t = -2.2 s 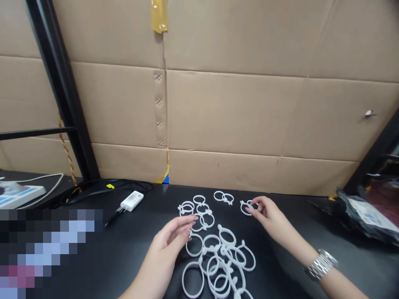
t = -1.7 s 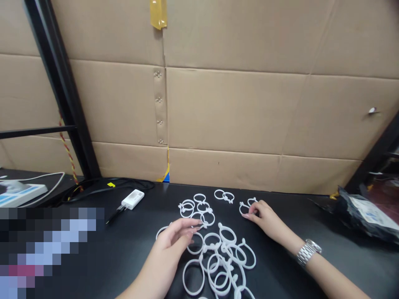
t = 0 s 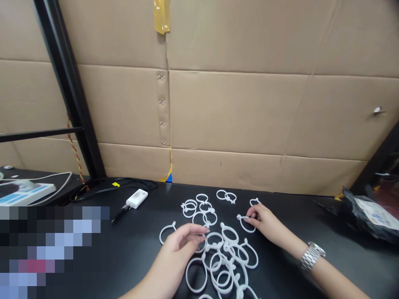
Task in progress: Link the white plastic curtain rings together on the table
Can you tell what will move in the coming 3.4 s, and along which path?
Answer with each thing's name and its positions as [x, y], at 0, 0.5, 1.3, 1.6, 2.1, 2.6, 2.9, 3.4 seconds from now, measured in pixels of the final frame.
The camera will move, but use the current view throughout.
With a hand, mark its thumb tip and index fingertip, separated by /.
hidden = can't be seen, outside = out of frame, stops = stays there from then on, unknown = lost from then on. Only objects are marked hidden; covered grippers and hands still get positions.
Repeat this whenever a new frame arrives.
white plastic curtain ring: [247, 223] [245, 221] [225, 269] [225, 267] hidden hidden hidden hidden
right hand: [245, 215]/[244, 212] [249, 214]/[244, 219] [233, 276]/[221, 266] [234, 272]/[222, 264] [227, 274]/[218, 243] outside/[214, 259] [225, 276]/[228, 268] [236, 260]/[240, 271]

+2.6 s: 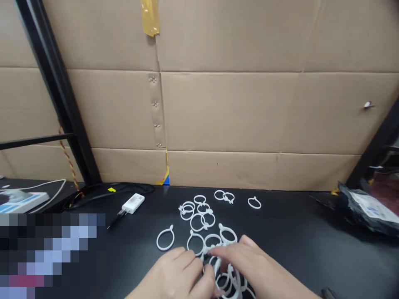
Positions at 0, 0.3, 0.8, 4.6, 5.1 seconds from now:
left hand: [216, 277]/[209, 273] [216, 288]/[210, 255] [212, 278]/[212, 246] unknown
right hand: outside/[211, 262] [222, 279]/[225, 270] [233, 261]/[237, 273] unknown

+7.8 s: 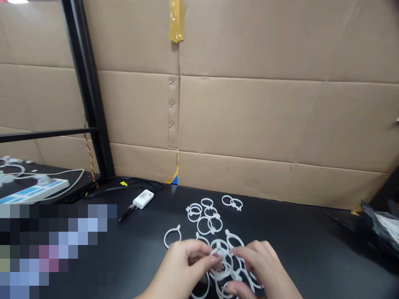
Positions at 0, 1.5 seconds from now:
pair of white curtain rings: [232, 202] [243, 227]
left hand: [219, 257]/[222, 263] [209, 239]/[220, 227]
right hand: [231, 282]/[233, 256] [248, 232]/[256, 239]

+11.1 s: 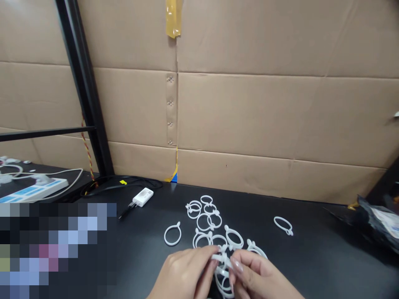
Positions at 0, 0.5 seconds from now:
bunch of white curtain rings: [222, 262] [221, 272]
left hand: [213, 262]/[222, 254] [214, 260]/[219, 265]

